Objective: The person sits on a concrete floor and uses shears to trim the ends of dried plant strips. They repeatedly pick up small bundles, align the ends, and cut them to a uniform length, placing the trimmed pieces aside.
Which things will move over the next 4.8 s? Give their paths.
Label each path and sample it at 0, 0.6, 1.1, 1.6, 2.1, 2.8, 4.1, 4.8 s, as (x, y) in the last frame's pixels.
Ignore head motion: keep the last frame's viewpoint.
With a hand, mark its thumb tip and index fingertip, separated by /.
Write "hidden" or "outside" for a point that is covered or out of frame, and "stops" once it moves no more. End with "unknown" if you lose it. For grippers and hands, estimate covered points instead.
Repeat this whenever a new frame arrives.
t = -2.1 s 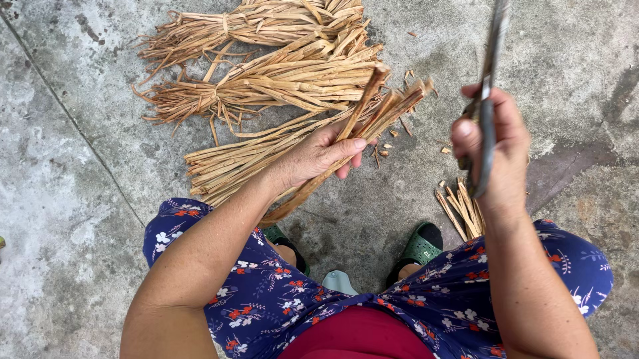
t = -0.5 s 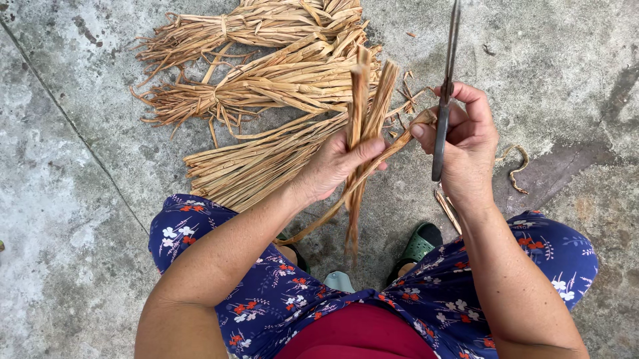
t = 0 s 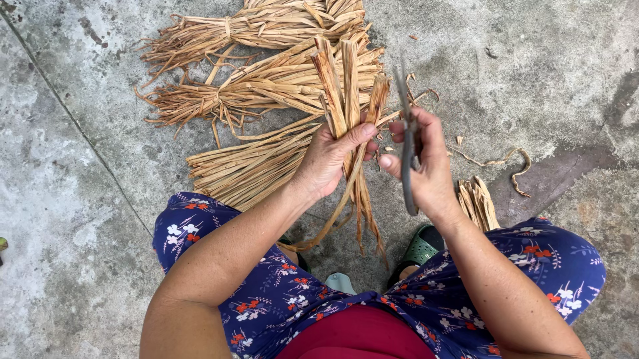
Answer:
large metal shears: (408, 128) (390, 135) (429, 114) (454, 100) (454, 97) (391, 132) (452, 117) (465, 100)
small bunch of dried plant strips: (352, 150) (357, 150) (361, 162) (371, 168) (365, 158) (356, 152) (365, 166) (367, 167)
left hand: (369, 129)/(372, 123) (372, 131)/(375, 126) (378, 143)/(386, 141) (406, 167)/(399, 144) (384, 142)/(383, 145) (372, 127)/(370, 121) (392, 148)/(380, 127) (382, 141)/(392, 148)
right hand: (376, 159)/(406, 111) (366, 164)/(383, 128) (395, 140)/(412, 122) (406, 126)/(430, 101) (409, 133)/(426, 102) (366, 151)/(382, 126) (402, 129)/(427, 113) (414, 125)/(438, 96)

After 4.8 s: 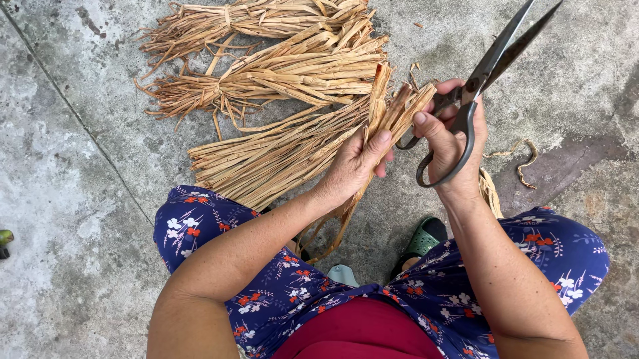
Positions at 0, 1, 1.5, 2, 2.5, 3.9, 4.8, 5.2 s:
large metal shears: (471, 90) (480, 89) (500, 84) (570, 74) (632, 97) (392, 126) (388, 130) (426, 110)
small bunch of dried plant strips: (369, 160) (372, 165) (374, 172) (339, 152) (218, 98) (353, 156) stops
left hand: (386, 133)/(396, 140) (403, 156)/(396, 121) (383, 133)/(403, 143) (351, 97)/(354, 115) (199, 23)/(203, 28) (370, 122)/(368, 120) (370, 123)/(366, 126) (368, 119)/(372, 128)
right hand: (418, 116)/(444, 86) (422, 110)/(450, 89) (441, 117)/(463, 86) (496, 104)/(519, 83) (584, 85)/(616, 63) (360, 159)/(397, 116) (364, 158)/(393, 129) (397, 126)/(409, 111)

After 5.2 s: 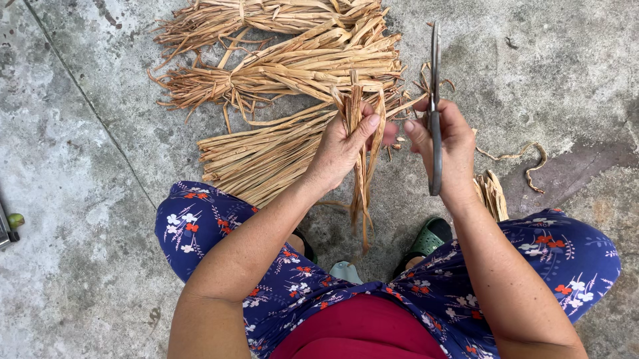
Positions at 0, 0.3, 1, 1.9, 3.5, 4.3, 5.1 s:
large metal shears: (434, 108) (443, 113) (449, 121) (401, 142) hidden hidden (574, 196)
small bunch of dried plant strips: (360, 155) (360, 167) (354, 170) (348, 176) hidden hidden hidden
left hand: (376, 115)/(379, 125) (399, 146)/(387, 140) (402, 144)/(389, 121) (412, 162)/(403, 114) (349, 97)/(323, 58) (305, 157)/(300, 145) (298, 152)/(300, 150)
right hand: (405, 123)/(417, 109) (416, 139)/(432, 96) (424, 147)/(442, 106) (406, 143)/(399, 125) (638, 161)/outside (508, 223)/(512, 207) (551, 156)/(550, 140)

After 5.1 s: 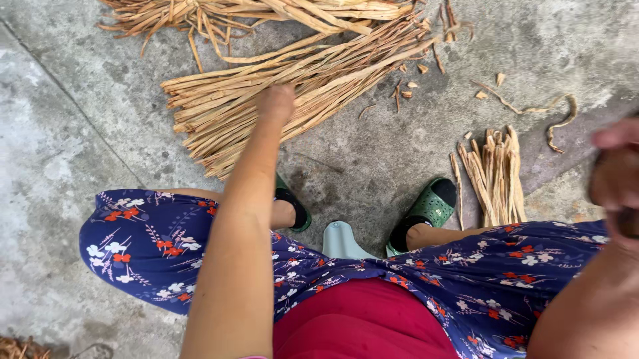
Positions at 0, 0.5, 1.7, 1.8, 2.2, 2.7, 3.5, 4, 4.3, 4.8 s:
large metal shears: (621, 189) (605, 132) (590, 86) (590, 83) (592, 82) (561, 80) (461, 99) (499, 93) (574, 93) (519, 91)
bunch of long dried plant strips: hidden hidden (251, 50) (258, 45) (306, 60) (336, 54) (378, 56) (386, 42) (375, 30) (358, 24)
left hand: (288, 99)/(290, 96) (298, 132)/(282, 100) (273, 52)/(274, 45) (279, 33)/(280, 20) (339, 91)/(332, 75) (353, 74)/(356, 74) (388, 59)/(378, 48) (391, 57)/(382, 37) (387, 46)/(381, 32) (378, 46)/(371, 34)
right hand: (607, 138)/(608, 114) (601, 130)/(609, 106) (561, 93)/(569, 73) (560, 92)/(569, 69) (558, 92)/(565, 68) (536, 88)/(542, 68) (431, 136)/(449, 86) (465, 124)/(479, 99) (533, 106)/(541, 84) (481, 112)/(502, 86)

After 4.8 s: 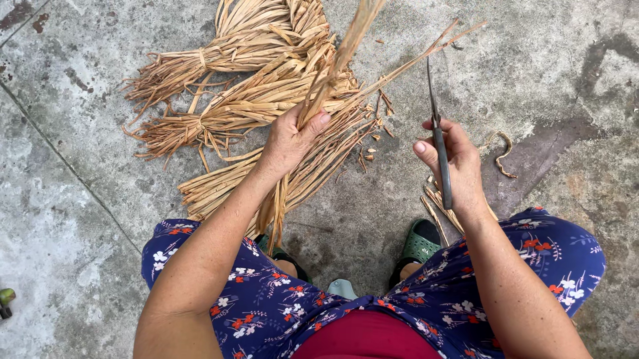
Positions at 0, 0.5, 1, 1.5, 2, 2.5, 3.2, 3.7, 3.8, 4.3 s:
large metal shears: (436, 125) (429, 126) (448, 119) (461, 118) (461, 116) (461, 117) (464, 117) (443, 130) (442, 127) (471, 117)
bunch of long dried plant strips: (312, 108) (303, 109) (311, 115) (329, 116) (340, 129) (335, 124) (333, 126) (330, 127) (331, 134) (328, 124)
left hand: (327, 118)/(324, 113) (327, 123)/(322, 120) (332, 136)/(326, 134) (326, 132)/(324, 136) (325, 139)/(324, 141) (323, 139)/(315, 145) (323, 142)/(316, 140) (318, 140)/(313, 143) (323, 147)/(317, 139) (313, 135)/(306, 145)
right hand: (414, 145)/(426, 125) (408, 146)/(418, 131) (422, 142)/(435, 116) (430, 139)/(445, 119) (434, 135)/(449, 115) (433, 140)/(447, 122) (438, 137)/(449, 126) (421, 147)/(433, 134) (421, 146)/(432, 132) (446, 130)/(453, 125)

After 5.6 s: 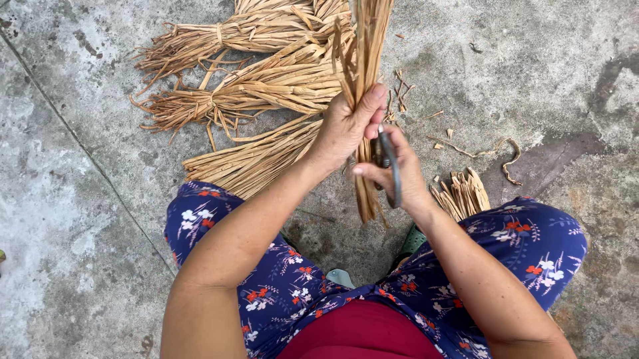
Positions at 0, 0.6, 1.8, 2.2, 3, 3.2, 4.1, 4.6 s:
large metal shears: (387, 160) (375, 176) (443, 152) (376, 180) (525, 69) (487, 74) (481, 79) (484, 80)
bunch of long dried plant strips: (365, 100) (359, 108) (411, 141) (327, 78) (349, 134) (354, 146) stops
left hand: (378, 92)/(382, 110) (366, 55)/(385, 55) (414, 169)/(424, 120) (349, 71)/(351, 54) (362, 109)/(392, 118) (376, 127)/(397, 130) (381, 134)/(380, 126) (380, 138)/(381, 123)
right hand: (354, 167)/(372, 132) (344, 172)/(351, 154) (436, 119)/(431, 129) (372, 185)/(375, 181) (451, 103)/(485, 74) (419, 102)/(454, 72) stops

